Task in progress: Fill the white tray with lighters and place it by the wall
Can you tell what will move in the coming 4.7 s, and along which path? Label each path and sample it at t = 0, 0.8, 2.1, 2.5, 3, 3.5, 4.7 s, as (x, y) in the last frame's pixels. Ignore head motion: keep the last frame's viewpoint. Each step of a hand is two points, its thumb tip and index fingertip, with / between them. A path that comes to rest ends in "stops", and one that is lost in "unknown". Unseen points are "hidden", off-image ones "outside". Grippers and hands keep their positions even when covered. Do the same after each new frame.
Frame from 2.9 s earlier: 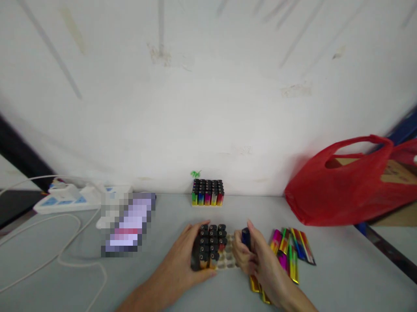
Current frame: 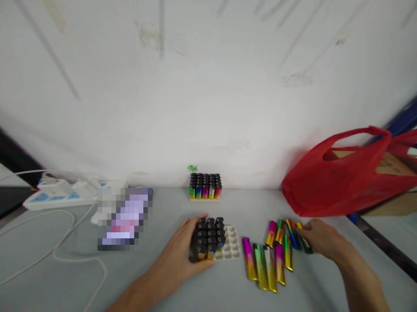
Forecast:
red, silver and gold lighter: (304, 238) (246, 214) (244, 244) (222, 260) (233, 253) (230, 256) (222, 250)
right hand: (296, 222)/(310, 233) (246, 216)/(242, 209) (239, 226)/(244, 258) (227, 255)/(218, 279) (228, 235)/(233, 268) (227, 238)/(225, 271) (221, 255)/(217, 251)

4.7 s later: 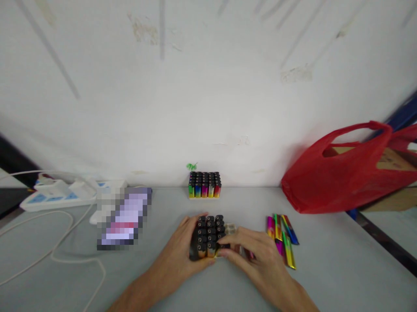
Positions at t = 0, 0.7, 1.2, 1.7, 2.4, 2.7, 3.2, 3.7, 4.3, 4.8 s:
magenta and gold lighter: (250, 255) (250, 255) (247, 255) (248, 231) (254, 225) (253, 225) (253, 230) (248, 232) (248, 234) (248, 227)
left hand: (214, 257)/(212, 219) (210, 259)/(211, 219) (211, 258)/(211, 219) (212, 260)/(211, 218) (212, 258)/(211, 218) (213, 259)/(212, 219) (212, 259)/(211, 218) (212, 258)/(210, 216) (211, 260)/(205, 210) (213, 259)/(205, 209)
right hand: (220, 253)/(216, 248) (239, 225)/(236, 226) (244, 234)/(251, 245) (245, 211)/(244, 224) (251, 215)/(262, 237) (251, 209)/(259, 238) (246, 220)/(258, 245) (243, 217)/(250, 244) (240, 221)/(250, 247) (247, 212)/(241, 224)

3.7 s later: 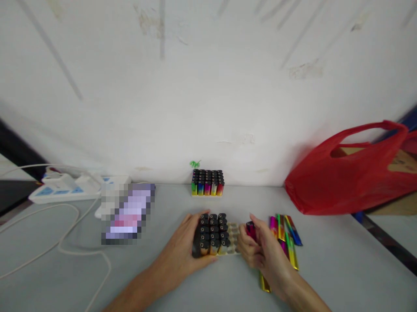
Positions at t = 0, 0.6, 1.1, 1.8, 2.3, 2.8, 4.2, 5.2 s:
magenta and gold lighter: (251, 231) (251, 233) (252, 226) (232, 221) (232, 222) (229, 218) stops
green and gold lighter: (280, 227) (280, 227) (280, 227) (280, 227) (280, 227) hidden (255, 224) (252, 230)
left hand: (213, 255)/(212, 214) (213, 258)/(207, 208) (215, 256)/(208, 207) (215, 257)/(210, 209) stops
right hand: (246, 215)/(252, 243) (243, 220)/(252, 246) (251, 211)/(244, 222) (238, 226)/(230, 219) (236, 225)/(228, 222) (257, 215)/(255, 206) (251, 212)/(261, 239) (245, 216)/(255, 245)

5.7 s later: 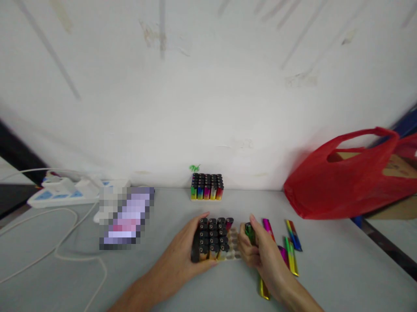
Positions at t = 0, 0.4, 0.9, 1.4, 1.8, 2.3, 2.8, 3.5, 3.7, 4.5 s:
green and gold lighter: (250, 233) (234, 233) (231, 235) (234, 228) (229, 229) stops
magenta and gold lighter: (268, 228) (268, 228) (268, 228) (268, 228) (268, 228) (267, 224) (253, 219) (253, 234) (253, 234) (246, 238)
right hand: (246, 216)/(247, 245) (236, 228)/(233, 227) (234, 236)/(229, 234) (262, 214)/(261, 212) (238, 231)/(231, 230) (264, 221)/(275, 228) (248, 213)/(247, 224) (246, 222)/(256, 249) (246, 222)/(255, 249) (239, 224)/(245, 250)

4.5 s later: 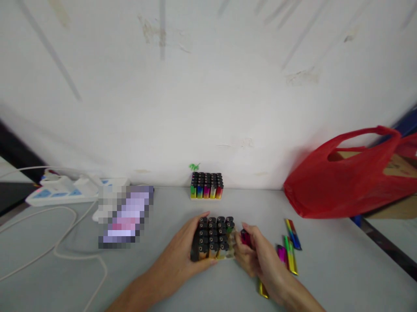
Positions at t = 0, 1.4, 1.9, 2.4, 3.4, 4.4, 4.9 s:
magenta and gold lighter: (246, 237) (232, 235) stops
silver and gold lighter: (271, 279) (271, 279) (271, 279) (263, 250) (250, 221) (249, 233) (251, 233)
right hand: (239, 223)/(245, 250) (234, 237)/(228, 236) (256, 223)/(268, 238) (261, 238)/(271, 242) (245, 221)/(243, 227) (247, 219)/(255, 252) (247, 223)/(254, 250)

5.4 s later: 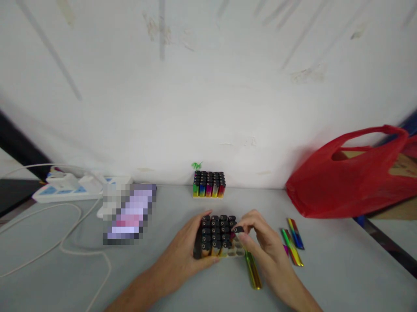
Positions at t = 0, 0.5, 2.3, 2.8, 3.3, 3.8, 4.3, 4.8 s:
silver and gold lighter: (238, 232) (236, 247) stops
green and gold lighter: (253, 270) (253, 270) hidden hidden (266, 250) (260, 213) (254, 220) (254, 222)
right hand: (241, 232)/(237, 236) (241, 234)/(243, 244) unknown

